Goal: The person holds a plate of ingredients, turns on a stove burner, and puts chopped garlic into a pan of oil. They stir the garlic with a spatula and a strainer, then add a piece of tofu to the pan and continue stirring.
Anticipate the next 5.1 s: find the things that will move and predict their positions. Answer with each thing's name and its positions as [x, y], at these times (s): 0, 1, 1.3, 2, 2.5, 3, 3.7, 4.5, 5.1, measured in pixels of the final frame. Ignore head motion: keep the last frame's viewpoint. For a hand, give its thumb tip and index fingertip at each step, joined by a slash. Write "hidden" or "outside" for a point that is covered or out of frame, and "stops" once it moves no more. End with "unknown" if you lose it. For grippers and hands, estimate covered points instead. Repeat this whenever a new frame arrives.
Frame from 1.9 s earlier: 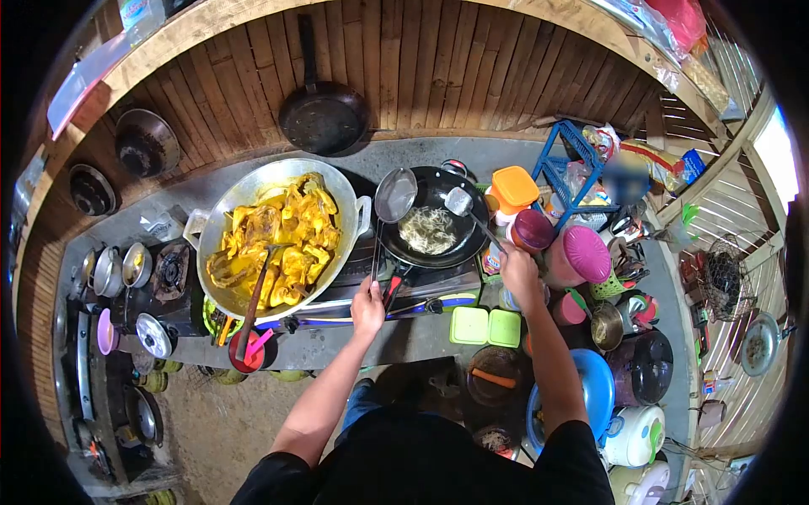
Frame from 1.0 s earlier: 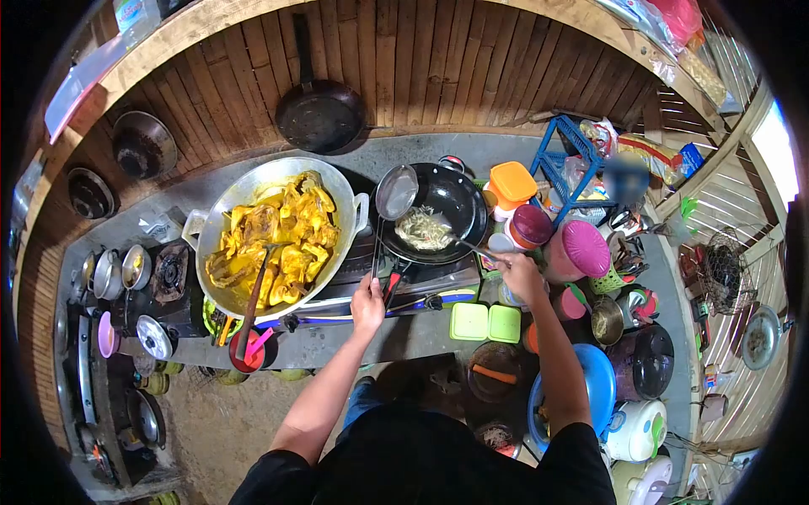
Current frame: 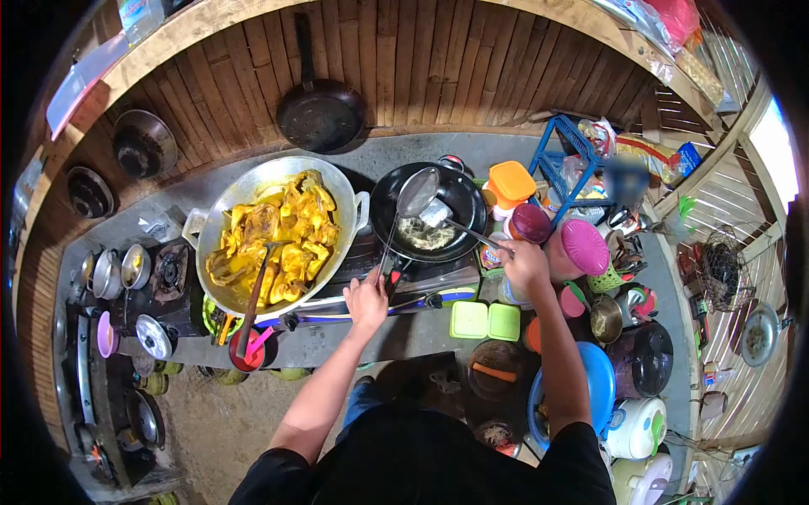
metal mesh strainer: [417, 194] [429, 193] [429, 192] [422, 193] [420, 194] [410, 193] [400, 190] [395, 190] [391, 189]
metal spatula: [436, 213] [448, 207] [446, 209] [448, 212] [460, 200] [463, 200] [454, 202] [453, 197] [415, 218]
right hand: [500, 252]/[500, 243] [509, 251]/[509, 241] [508, 253]/[508, 242] [515, 253]/[514, 246] [519, 250]/[520, 243] [512, 250]/[512, 240] [506, 256]/[505, 243] [512, 248]/[510, 236] [492, 249]/[489, 239]

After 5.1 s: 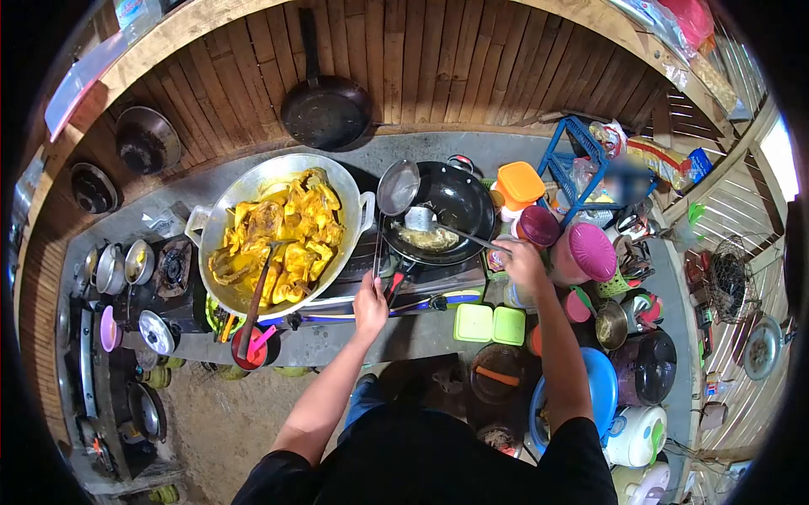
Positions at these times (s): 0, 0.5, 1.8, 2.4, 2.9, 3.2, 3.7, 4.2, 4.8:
metal spatula: [421, 220] [444, 195] [469, 186] [471, 193] [437, 228] [463, 204] [427, 215] [469, 208] [453, 204]
right hand: [499, 253]/[496, 243] [499, 243]/[498, 233] [524, 262]/[524, 247] [521, 262]/[521, 247] [500, 276]/[499, 265] [514, 259]/[516, 252] [494, 264]/[494, 252] [519, 257]/[519, 245] [509, 260]/[509, 249]

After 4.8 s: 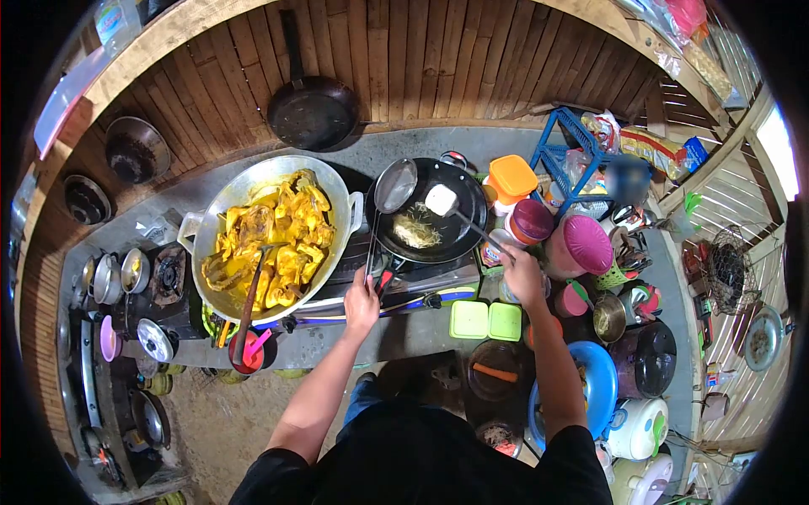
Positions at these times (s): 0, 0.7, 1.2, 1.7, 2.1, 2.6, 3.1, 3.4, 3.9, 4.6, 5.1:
metal spatula: [442, 201] [431, 212] [427, 233] [416, 229] [456, 196] [441, 206] [421, 205] [430, 208] [435, 229] [428, 197] [458, 204]
right hand: [502, 256]/[501, 245] [502, 262]/[502, 251] [500, 270]/[499, 262] [488, 274]/[485, 263] [504, 252]/[507, 242] [506, 255]/[505, 247] [481, 246]/[481, 238] [505, 254]/[505, 244] [501, 265]/[502, 258] [485, 244]/[485, 237] [515, 253]/[514, 242]

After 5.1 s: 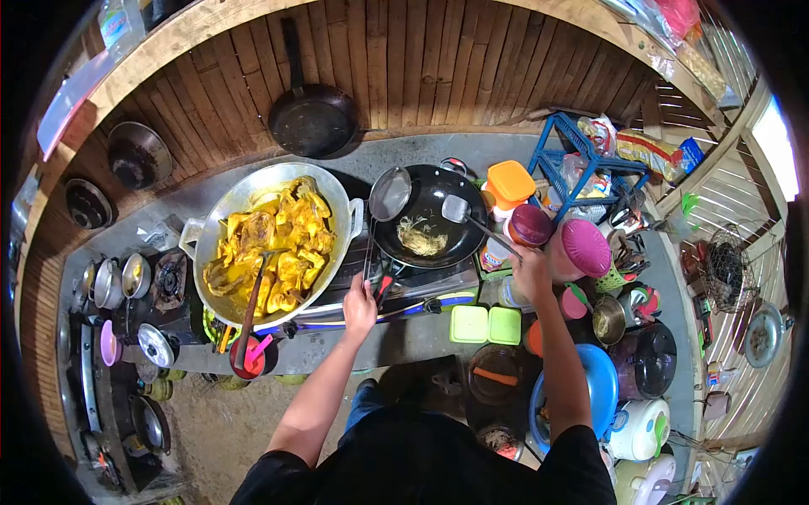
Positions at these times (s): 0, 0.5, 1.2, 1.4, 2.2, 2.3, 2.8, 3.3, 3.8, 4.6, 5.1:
metal spatula: [456, 210] [420, 231] [418, 225] [433, 212] [416, 227] [409, 236] [455, 202] [415, 227] [437, 223] [410, 219] [458, 210]
right hand: [513, 257]/[513, 246] [494, 269]/[492, 261] [485, 267]/[485, 258] [503, 264]/[504, 254] [486, 274]/[484, 265] [483, 279]/[481, 270] [501, 256]/[502, 246] [494, 266]/[492, 254] [502, 265]/[501, 258] [481, 254]/[479, 245] [514, 259]/[514, 248]

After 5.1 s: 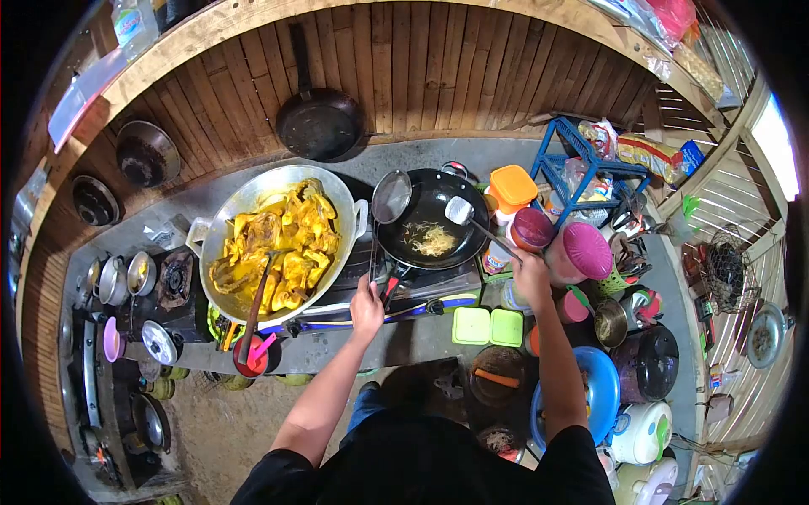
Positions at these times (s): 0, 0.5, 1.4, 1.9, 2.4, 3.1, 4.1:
metal spatula: [460, 212] [428, 228] [434, 234] [462, 218] [424, 222] [463, 210] [440, 213]
right hand: [515, 260]/[515, 249] [499, 275]/[498, 265] [498, 274]/[499, 267] [511, 260]/[511, 250] [493, 268]/[493, 259] [507, 266]/[510, 255] [484, 270]/[485, 259]

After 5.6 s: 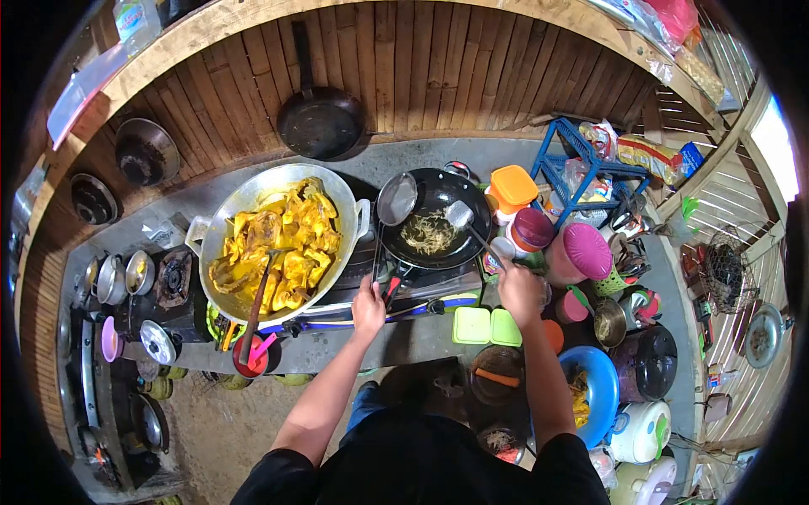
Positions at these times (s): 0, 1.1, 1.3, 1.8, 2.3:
metal spatula: [460, 216] [433, 224] [443, 228] [443, 215] [428, 237]
right hand: [500, 273]/[502, 258] [482, 284]/[483, 271] [493, 289]/[493, 275] [475, 276]/[478, 265] [474, 313]/[477, 298]

